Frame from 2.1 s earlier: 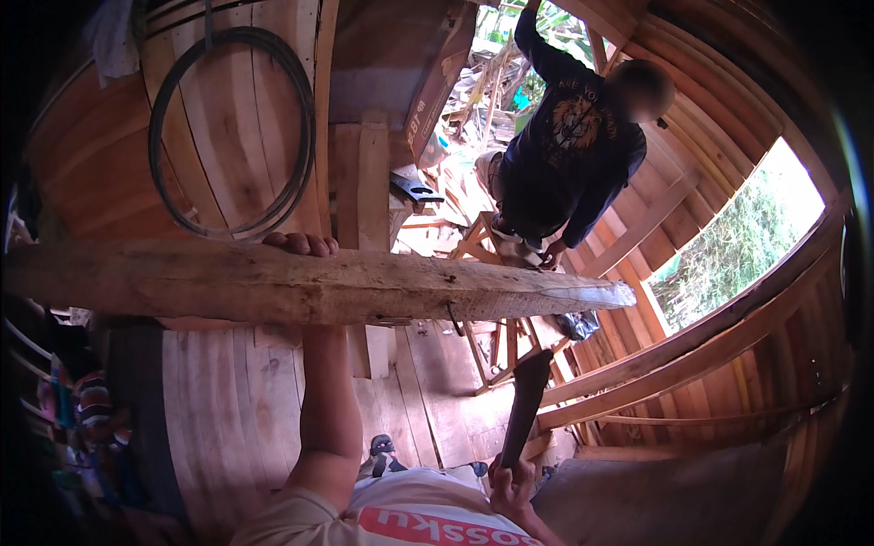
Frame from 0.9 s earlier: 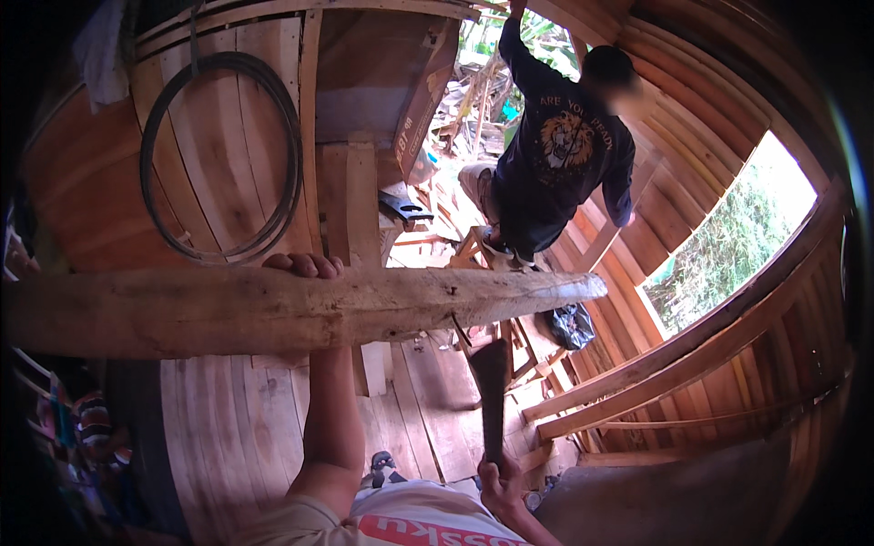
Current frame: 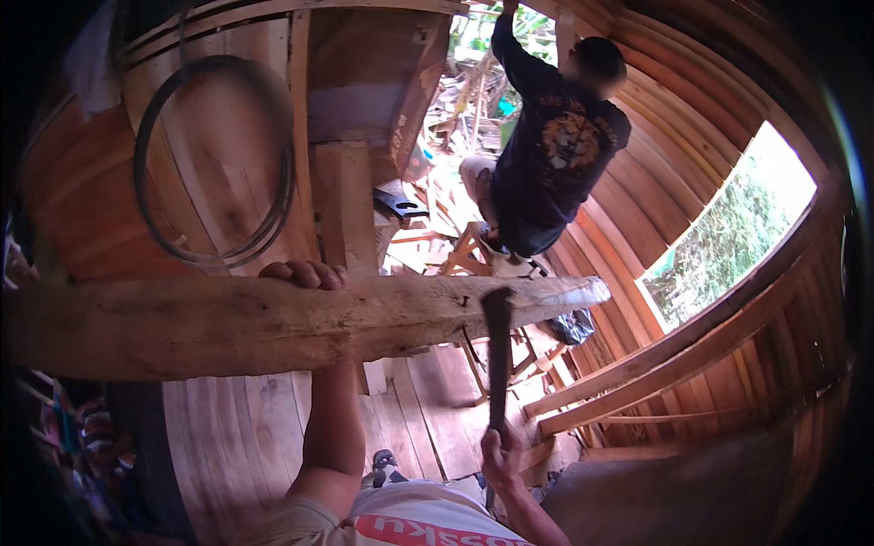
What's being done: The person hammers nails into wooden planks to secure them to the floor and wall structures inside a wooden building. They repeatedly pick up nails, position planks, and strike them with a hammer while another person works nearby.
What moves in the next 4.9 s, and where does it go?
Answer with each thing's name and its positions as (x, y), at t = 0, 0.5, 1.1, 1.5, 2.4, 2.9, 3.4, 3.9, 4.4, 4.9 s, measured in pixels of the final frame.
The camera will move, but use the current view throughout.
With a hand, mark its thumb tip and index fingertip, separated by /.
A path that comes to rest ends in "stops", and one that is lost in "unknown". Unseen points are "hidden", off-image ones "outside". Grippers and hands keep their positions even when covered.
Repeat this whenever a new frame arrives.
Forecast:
weathered wooden beam: (352, 319) (354, 309) (356, 308) (361, 306) (367, 298) (361, 306) (362, 311) (338, 338) (338, 402) (377, 460)
ribbed steel crowbar: (498, 396) (508, 394) (512, 405) (487, 395) (511, 431) (484, 401) (481, 398) (640, 438) (500, 413) (450, 462)
left hand: (262, 294)/(286, 263) (254, 295)/(280, 259) (256, 306)/(283, 263) (270, 301)/(299, 263) (282, 295)/(309, 254) (276, 305)/(301, 263) (271, 303)/(308, 269) (277, 314)/(296, 300) (296, 370)/(309, 361) (312, 420)/(330, 406)
right hand: (486, 432)/(485, 436) (491, 436)/(492, 441) (492, 450)/(495, 454) (481, 444)/(485, 447) (491, 458)/(492, 462) (480, 439)/(478, 441) (475, 436)/(478, 441) (607, 435)/(603, 447) (484, 433)/(491, 442) (467, 479)/(459, 454)

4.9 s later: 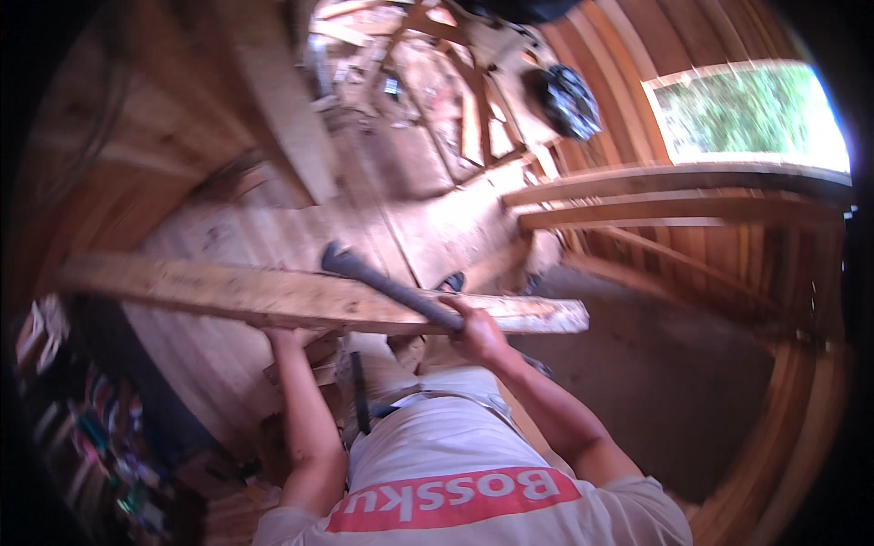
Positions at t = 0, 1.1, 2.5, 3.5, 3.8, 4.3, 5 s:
weathered wooden beam: (341, 303) (361, 258) (357, 270) stops
ribbed steel crowbar: (430, 311) (543, 266) (456, 249) (469, 262) (469, 268) (468, 273) (462, 271)
left hand: (246, 299)/(262, 267) (321, 257)/(323, 251) (402, 259)/(407, 267) (430, 259)/(434, 261) stops
right hand: (455, 335)/(442, 299) (596, 212)/(584, 231) (505, 225)/(492, 240) (514, 244)/(512, 254) (516, 254)/(514, 265) (514, 263)/(515, 272) (510, 263)/(512, 270)

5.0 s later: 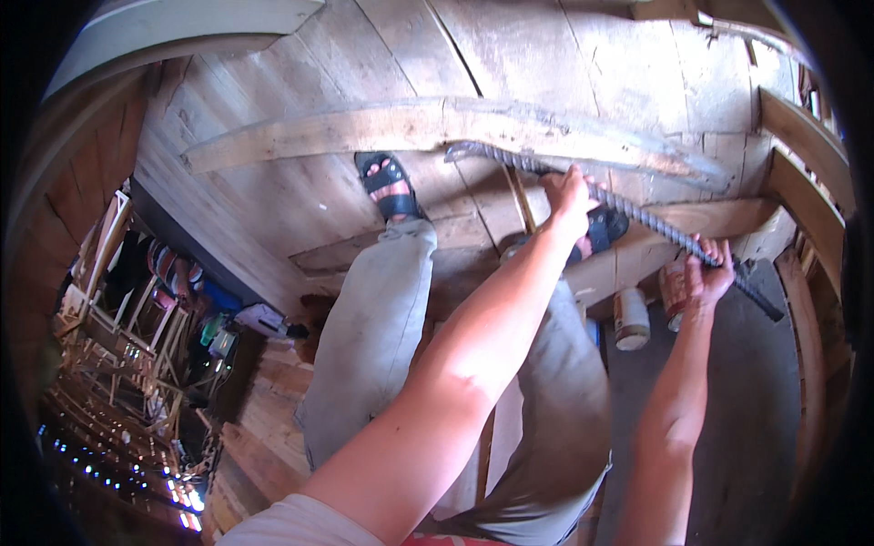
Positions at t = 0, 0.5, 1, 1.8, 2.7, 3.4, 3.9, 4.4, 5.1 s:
ribbed steel crowbar: (628, 207) (623, 207) (634, 190) (624, 181) (606, 186) (605, 179) (610, 179) (676, 285) (628, 520)
bent nail: hidden hidden hidden hidden hidden (445, 150) (446, 163) (413, 286) (187, 268)
left hand: (573, 165)/(575, 169) (570, 168)/(574, 174) (570, 150)/(561, 159) (575, 151)/(568, 167) (469, 177)/(479, 186) (448, 149)/(456, 155) (446, 166)/(455, 182) (405, 295)/(419, 312) (196, 277)/(205, 262)
right hand: (722, 243)/(719, 262) (710, 236)/(711, 244) (720, 209)/(720, 211) (717, 199)/(718, 204) (705, 200)/(705, 201) (708, 192)/(694, 190) (717, 198)/(704, 191) (770, 301)/(744, 316) (640, 506)/(611, 501)

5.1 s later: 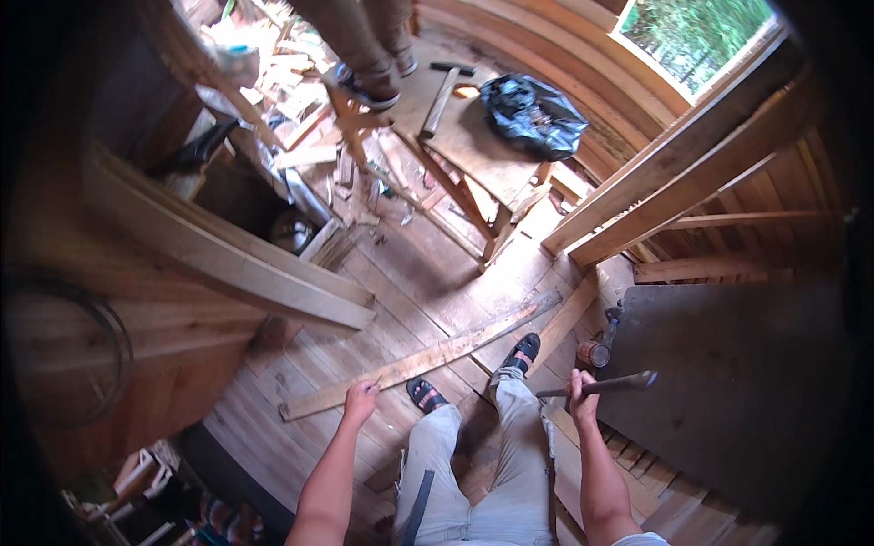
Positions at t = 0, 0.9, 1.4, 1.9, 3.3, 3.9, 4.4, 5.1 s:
weathered wooden beam: (426, 359) (426, 359) (426, 359) (456, 351) (436, 168) outside (687, 33) (762, 144)
ribbed steel crowbar: (594, 388) (582, 420) (569, 426) (580, 425) (559, 432) (577, 429) (585, 422) hidden
left hand: (379, 386)/(379, 385) (504, 182)/(502, 177) (453, 389)/(454, 383) (456, 358)/(454, 332) (527, 314)/(533, 251) (654, 120)/(643, 50) (727, 137)/(716, 74) (788, 191)/(786, 141)
right hand: (574, 371)/(573, 389) (567, 402)/(572, 414) (556, 406)/(560, 410) (580, 420)/(575, 424) (553, 418)/(554, 425) (571, 418)/(571, 422) (584, 406)/(580, 415) (537, 429)/(530, 433)

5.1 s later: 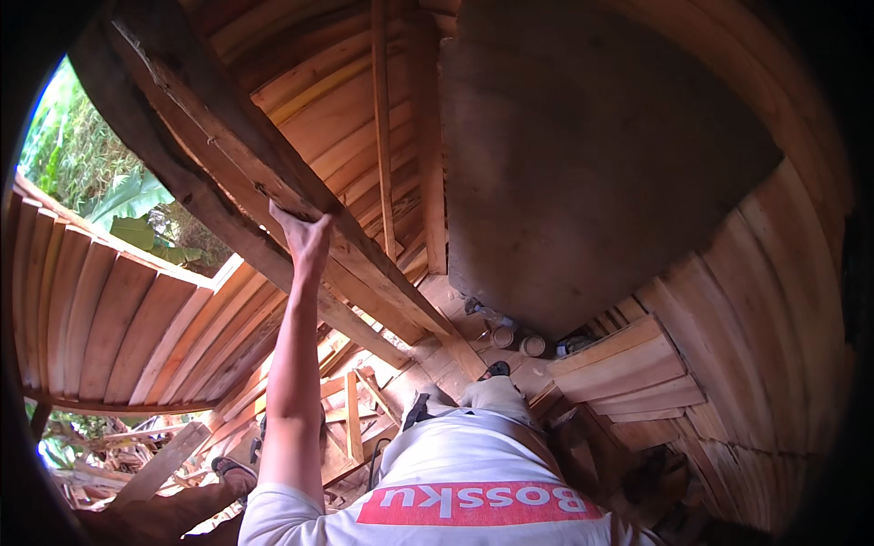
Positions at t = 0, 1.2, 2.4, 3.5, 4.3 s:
weathered wooden beam: (294, 184) (323, 144) (355, 235) stops
ribbed steel crowbar: hidden hidden (540, 407) (562, 409) (548, 411)
short light wooden plank: (427, 157) (427, 157) (435, 126) (384, 316) (370, 509)
left hand: (329, 210)/(274, 189) (370, 160)/(334, 151) (419, 41)/(410, 37) (272, 351)/(248, 332) outside
right hand: (542, 431)/(545, 434) (549, 346)/(548, 356) (521, 388)/(523, 397) (553, 404)/(559, 401) (527, 410)/(533, 406)

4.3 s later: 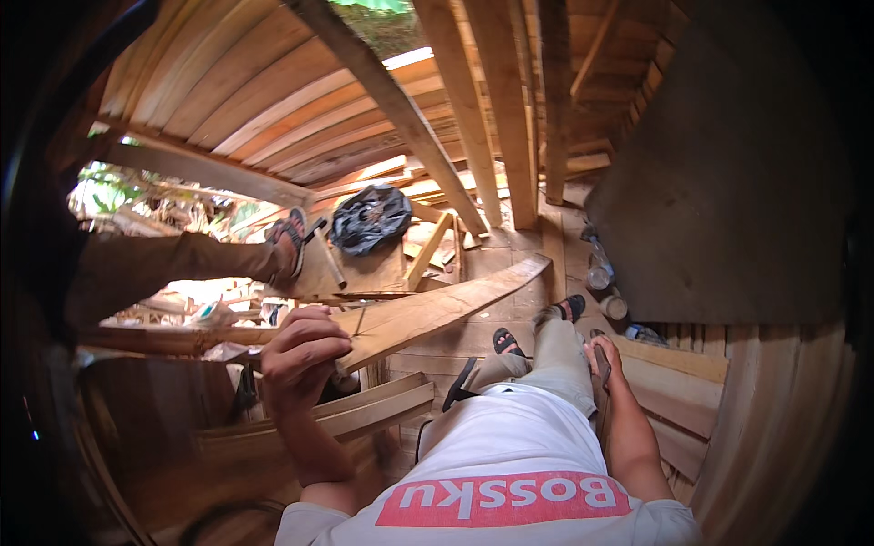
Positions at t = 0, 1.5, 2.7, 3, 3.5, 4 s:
ribbed steel crowbar: (601, 363) (554, 373) (425, 512) (417, 507) (390, 501) (315, 503)
short light wooden plank: (430, 311) (382, 410) (407, 470) (409, 472) (404, 476) (373, 489)
left hand: (345, 358)/(349, 342) (294, 487)/(283, 475) (374, 528)/(366, 521) (379, 528)/(372, 520) (376, 523)/(369, 515) (344, 515)/(337, 502)
right hand: (586, 348)/(593, 348) (534, 376)/(543, 368) (429, 518)/(431, 513) (419, 511)/(421, 509) (386, 509)/(394, 501) (343, 527)/(351, 513)

